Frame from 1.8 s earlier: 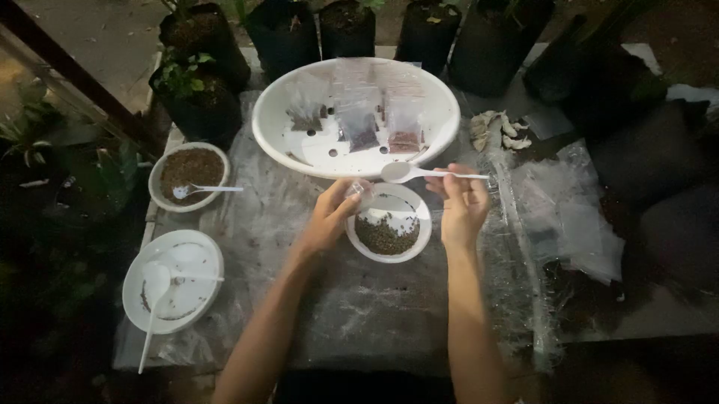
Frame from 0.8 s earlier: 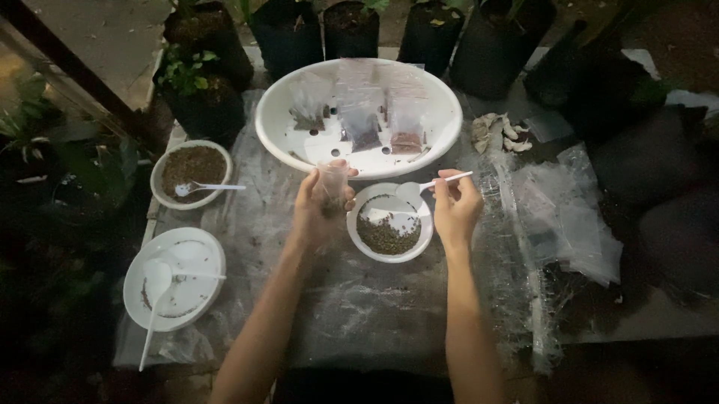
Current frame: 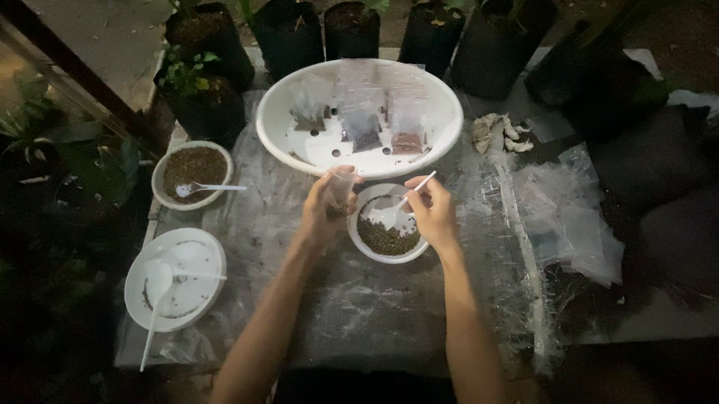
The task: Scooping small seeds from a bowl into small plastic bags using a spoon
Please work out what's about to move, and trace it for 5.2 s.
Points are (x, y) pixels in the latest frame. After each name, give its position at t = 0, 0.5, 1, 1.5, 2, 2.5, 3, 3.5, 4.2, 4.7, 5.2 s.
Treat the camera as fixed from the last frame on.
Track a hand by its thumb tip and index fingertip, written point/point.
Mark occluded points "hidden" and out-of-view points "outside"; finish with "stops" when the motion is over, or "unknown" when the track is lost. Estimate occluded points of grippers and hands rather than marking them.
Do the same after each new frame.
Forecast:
white plastic spoon: (407, 199) (414, 194) (440, 180) (416, 182) (419, 182) (434, 189) (424, 192) stops
small clear zip bag: (339, 192) (348, 195) (357, 196) (361, 196) (359, 195) (359, 195) (349, 195) (368, 195) (376, 206) stops
left hand: (328, 173)/(352, 167) (348, 180)/(360, 173) (366, 186)/(371, 182) (372, 189)/(375, 186) (371, 188)/(372, 188) (365, 184)/(370, 179) (340, 179)/(361, 167) (351, 178)/(379, 163) (394, 231)/(378, 227) (397, 223)/(392, 219) (383, 207)/(379, 217)
right hand: (412, 194)/(408, 187) (423, 187)/(423, 180) (455, 177)/(458, 171) (428, 179)/(428, 176) (436, 181)/(435, 177) (443, 187)/(442, 179) (427, 194)/(458, 172) (394, 196)/(398, 186) (382, 202)/(393, 198) stops

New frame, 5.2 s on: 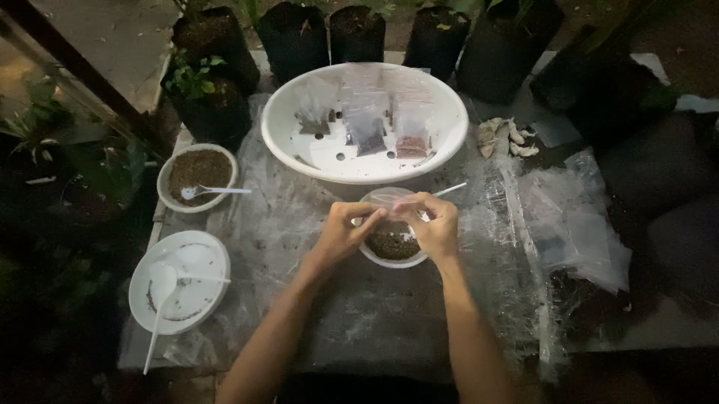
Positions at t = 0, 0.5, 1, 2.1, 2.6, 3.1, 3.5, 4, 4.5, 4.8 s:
small clear zip bag: (385, 213) (390, 219) (395, 215) hidden (304, 126) stops
small clear zip bag: hidden hidden hidden hidden hidden hidden (574, 242) (378, 196) (378, 200) (376, 206)
left hand: (388, 211)/(384, 221) (387, 210)/(391, 218) (391, 211)/(386, 226) (311, 105)/(269, 66) (355, 195)/(358, 221) (366, 199)/(365, 218) (365, 196)/(365, 222) (375, 184)/(386, 186) (383, 193)/(380, 203) (383, 204)/(379, 205)
right hand: (390, 204)/(395, 204) (396, 198)/(397, 208) (413, 194)/(411, 196) (431, 186)/(429, 193) (489, 187)/(514, 177) (545, 240)/(576, 236) (570, 210)/(571, 198) (390, 206)/(388, 212) (397, 202)/(395, 187) (389, 203)/(388, 200)

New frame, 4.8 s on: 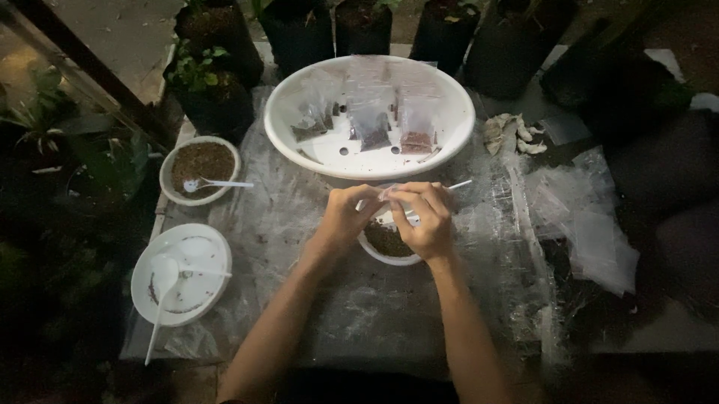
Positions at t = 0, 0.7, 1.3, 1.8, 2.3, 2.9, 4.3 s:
small clear zip bag: (380, 202) (385, 205) (389, 208) stops
left hand: (386, 200)/(383, 201) (391, 206)/(401, 188) (394, 209)/(404, 197) (403, 220)/(406, 200) (404, 223)/(406, 204) (400, 224)/(407, 197) (402, 225)/(401, 201)
right hand: (392, 199)/(392, 196) (388, 204)/(391, 206) (382, 221)/(387, 219) (390, 224)/(400, 232) (400, 226)/(395, 227) (397, 235)/(387, 220) (396, 222)/(396, 216)

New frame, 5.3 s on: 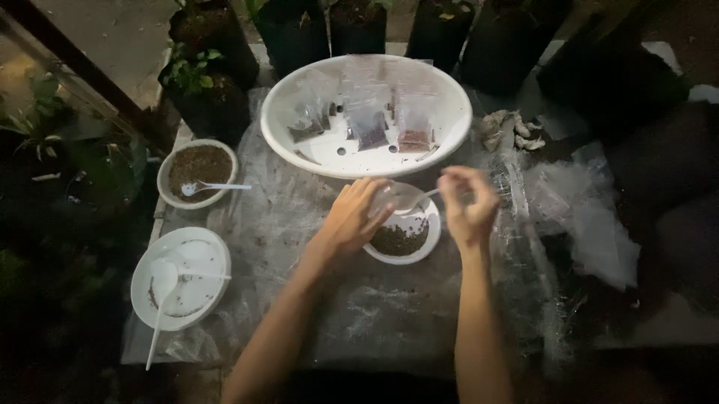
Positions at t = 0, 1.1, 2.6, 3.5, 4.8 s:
white plastic spoon: (430, 193) (439, 195) (441, 178) (423, 186) (441, 183)
left hand: (396, 209)/(393, 186) (388, 202)/(386, 184) (392, 204)/(388, 186) (385, 193)/(386, 180) (385, 198)/(385, 187)
right hand: (441, 178)/(444, 171) (449, 183)/(454, 161) (459, 175)/(468, 168) (434, 181)/(437, 179) (458, 175)/(465, 169)

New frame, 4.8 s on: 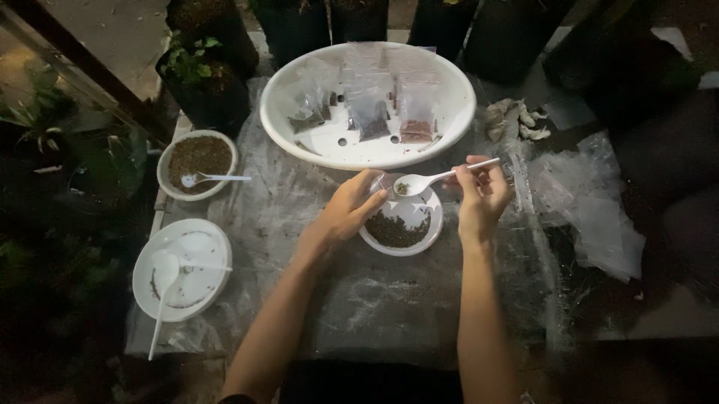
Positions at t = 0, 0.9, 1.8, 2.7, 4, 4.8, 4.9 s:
white plastic spoon: (443, 175) (455, 165) (444, 173) (422, 195) (419, 179) (442, 179) (440, 182)
small clear zip bag: (379, 190) (355, 179) (342, 167) (371, 181) (383, 192) (377, 186) (376, 186)
left hand: (386, 191)/(386, 179) (338, 168)/(367, 153) (323, 150)/(357, 136) (367, 175)/(378, 159) (397, 193)/(401, 178) (379, 182)/(392, 169) (381, 181)/(392, 164)
right hand: (460, 168)/(467, 161) (477, 164)/(487, 159) (457, 167)/(464, 161) (426, 188)/(423, 175) (419, 181)/(431, 168) (453, 174)/(459, 160) (449, 179)/(453, 165)

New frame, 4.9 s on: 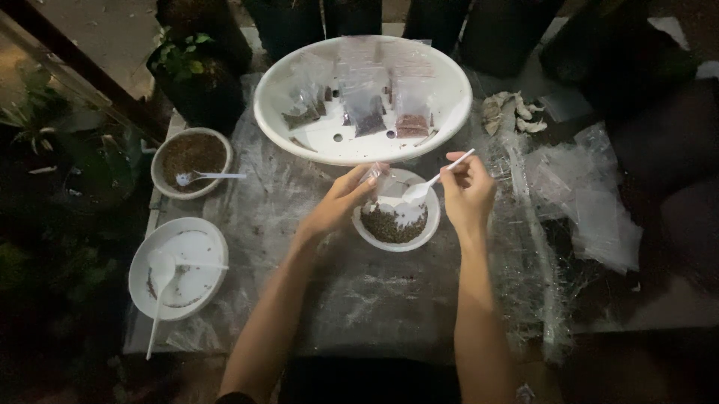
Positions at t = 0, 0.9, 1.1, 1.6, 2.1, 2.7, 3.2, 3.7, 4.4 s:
white plastic spoon: (436, 177) (431, 183) (443, 175) (444, 169) (427, 170) (444, 165) (434, 172) (396, 188) (429, 181)
small clear zip bag: (372, 182) (375, 181) (375, 182) (379, 184) (377, 184) (352, 178) (343, 172) (351, 172) (367, 178)
left hand: (376, 176)/(388, 160) (379, 175)/(392, 163) (381, 177)/(394, 167) (387, 179)/(398, 170) (384, 185)/(395, 176) (339, 165)/(365, 156) (327, 160)/(360, 145) (334, 162)/(368, 148) (355, 167)/(380, 161)
right hand: (445, 173)/(449, 160) (440, 174)/(444, 161) (456, 167)/(463, 157) (458, 164)/(468, 156) (439, 169)/(446, 165) (456, 164)/(467, 156) (444, 170)/(449, 164) (403, 185)/(407, 178) (440, 175)/(444, 160)

